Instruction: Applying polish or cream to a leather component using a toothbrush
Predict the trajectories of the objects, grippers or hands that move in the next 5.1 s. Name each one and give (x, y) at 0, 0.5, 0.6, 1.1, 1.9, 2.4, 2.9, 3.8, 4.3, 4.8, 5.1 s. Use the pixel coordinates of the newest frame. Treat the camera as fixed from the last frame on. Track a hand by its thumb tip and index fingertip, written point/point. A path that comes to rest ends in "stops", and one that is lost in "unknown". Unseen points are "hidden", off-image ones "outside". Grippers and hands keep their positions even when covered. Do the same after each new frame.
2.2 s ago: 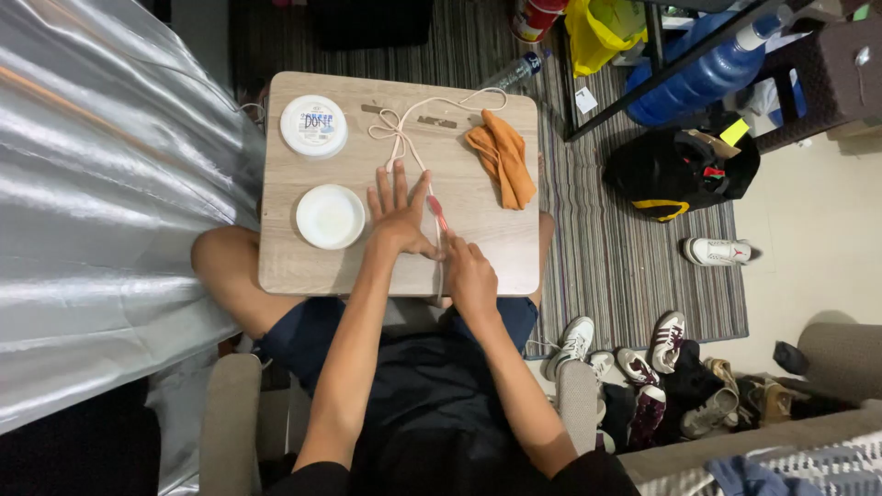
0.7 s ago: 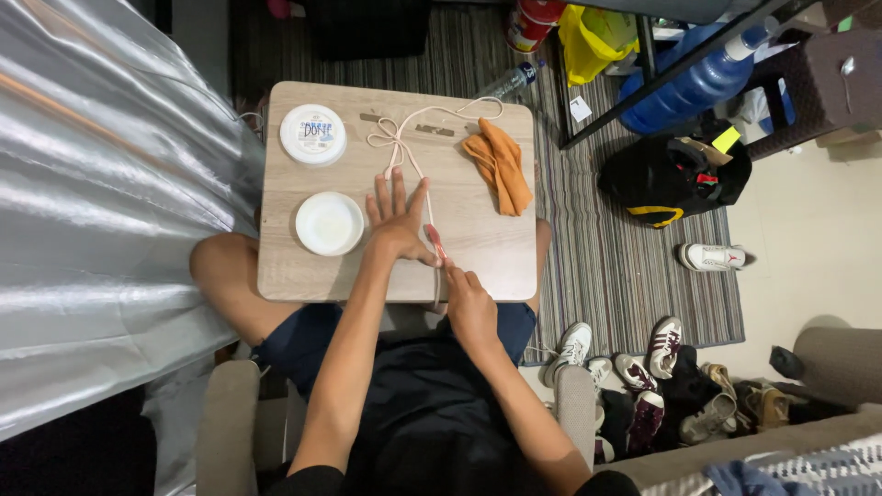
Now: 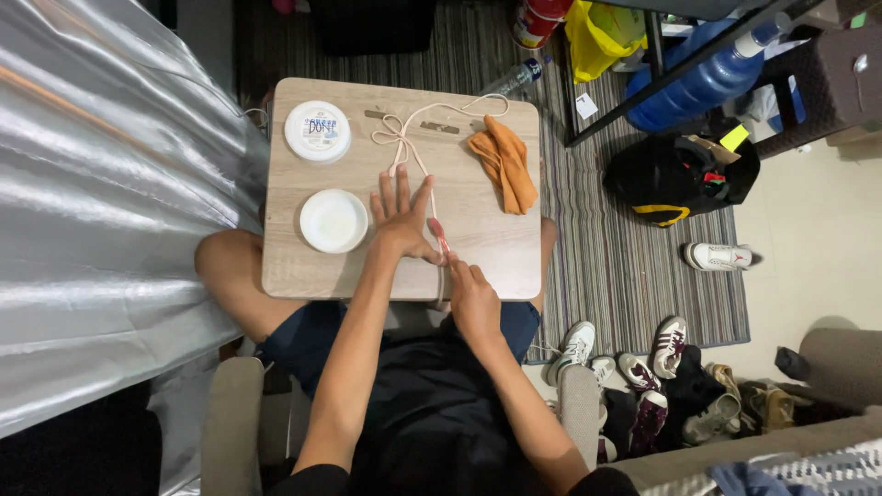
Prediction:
red toothbrush: (441, 238) (441, 244) (442, 237) (442, 250) (441, 218) (442, 223) (443, 235) (443, 231) (443, 225) (440, 219) (444, 239)
right hand: (453, 271)/(451, 259) (453, 279)/(451, 264) (456, 272)/(451, 260) (456, 286)/(453, 271) (450, 249)/(448, 235) (450, 255)/(451, 243) (453, 268)/(452, 258) (452, 265)/(451, 254) (453, 259)/(453, 250) (448, 252)/(448, 242) (455, 272)/(452, 260)

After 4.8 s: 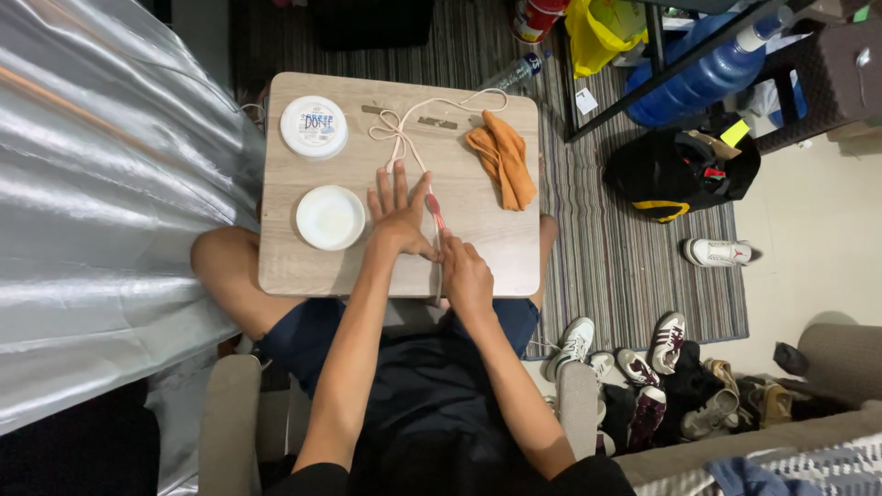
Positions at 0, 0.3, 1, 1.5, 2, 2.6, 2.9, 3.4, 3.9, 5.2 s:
red toothbrush: (438, 215) (441, 236) (442, 228) (441, 237) (440, 237) (442, 235) (440, 219) (444, 246) (446, 256) (440, 225)
right hand: (446, 249)/(446, 238) (453, 269)/(450, 257) (452, 259)/(451, 251) (454, 269)/(452, 261) (454, 271)/(450, 259) (458, 268)/(453, 256) (452, 250)/(450, 242) (460, 277)/(455, 265) (460, 287)/(457, 276) (451, 256)/(450, 243)

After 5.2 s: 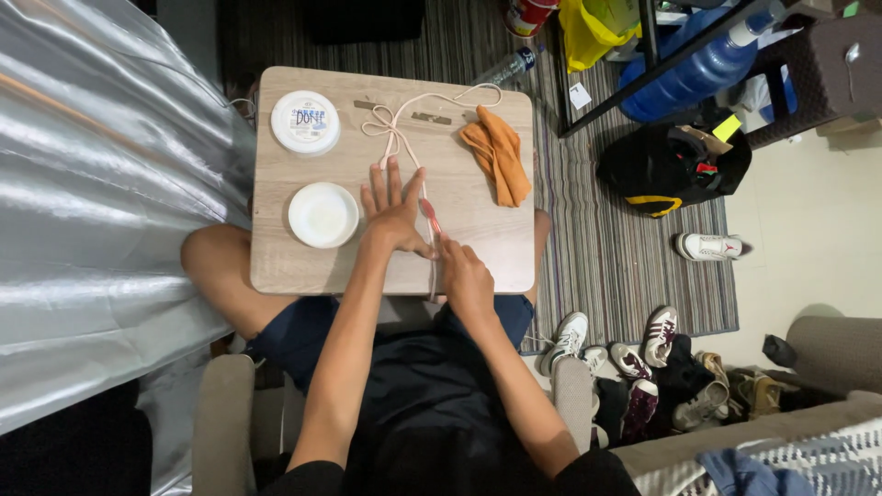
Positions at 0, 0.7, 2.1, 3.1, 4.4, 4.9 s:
red toothbrush: (434, 220) (432, 213) (434, 232) (433, 230) (439, 248) (440, 251)
right hand: (445, 252)/(444, 239) (440, 246)/(439, 236) (445, 265)/(443, 252) (446, 262)/(443, 252) (453, 280)/(449, 267) (456, 283)/(450, 268)

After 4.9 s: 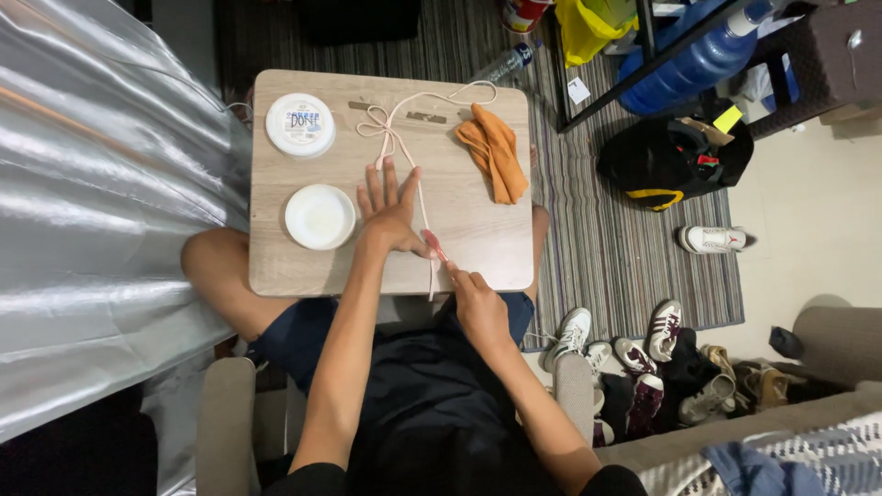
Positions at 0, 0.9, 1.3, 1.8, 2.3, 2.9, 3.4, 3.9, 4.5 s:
red toothbrush: (438, 249) (440, 224) (444, 209) (439, 216) (445, 227) (444, 238) (439, 207) (440, 224) (440, 217)
right hand: (455, 281)/(449, 267) (466, 234)/(463, 235) (464, 221)/(472, 224) (459, 223)/(472, 225) (469, 234)/(478, 234) (471, 245)/(477, 246) (460, 214)/(469, 218) (464, 230)/(474, 230) (466, 221)/(473, 222)

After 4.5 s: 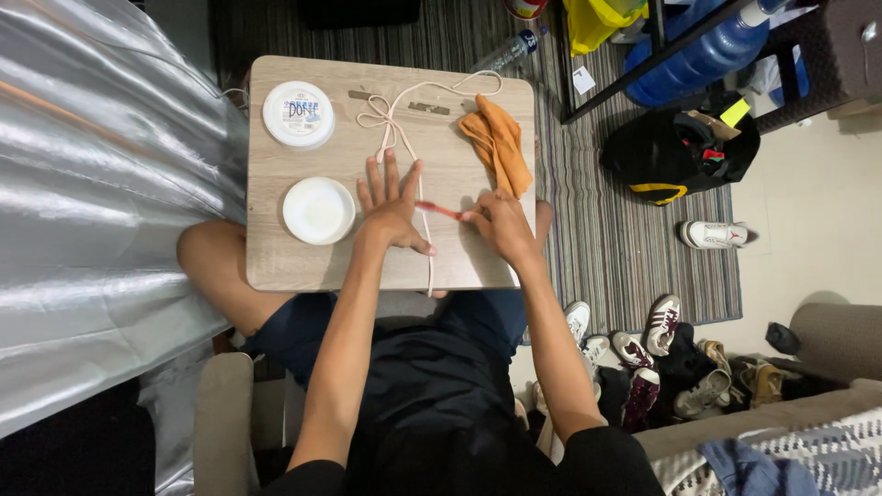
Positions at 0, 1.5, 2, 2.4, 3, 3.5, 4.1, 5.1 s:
red toothbrush: (441, 211) (442, 202) (441, 196) (445, 212) (445, 227) (444, 230) (443, 229) (432, 213)
right hand: (467, 215)/(475, 216) (464, 212)/(473, 215) (463, 207)/(473, 208) (469, 219)/(478, 219) (471, 235)/(479, 235) (470, 239)/(477, 240) (465, 242)/(474, 244) (441, 235)/(451, 241)

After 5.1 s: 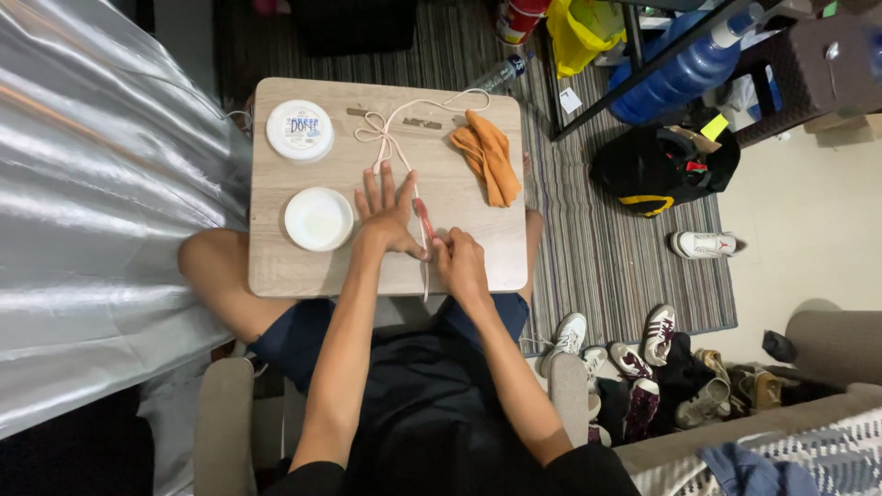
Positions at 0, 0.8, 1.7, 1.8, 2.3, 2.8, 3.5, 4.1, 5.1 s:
red toothbrush: (426, 220) (436, 238) (432, 235) (430, 234) (425, 234) (431, 235) (433, 233) (435, 244) (429, 225)
left hand: (425, 262)/(411, 172) (429, 260)/(409, 173) (426, 251)/(410, 190) stops
right hand: (435, 241)/(445, 247) (444, 265)/(447, 257) (443, 264)/(439, 243) (443, 265)/(436, 245) (438, 264)/(433, 254) (442, 264)/(438, 257) (444, 263)/(439, 251) (447, 273)/(442, 263) (440, 254)/(436, 247)

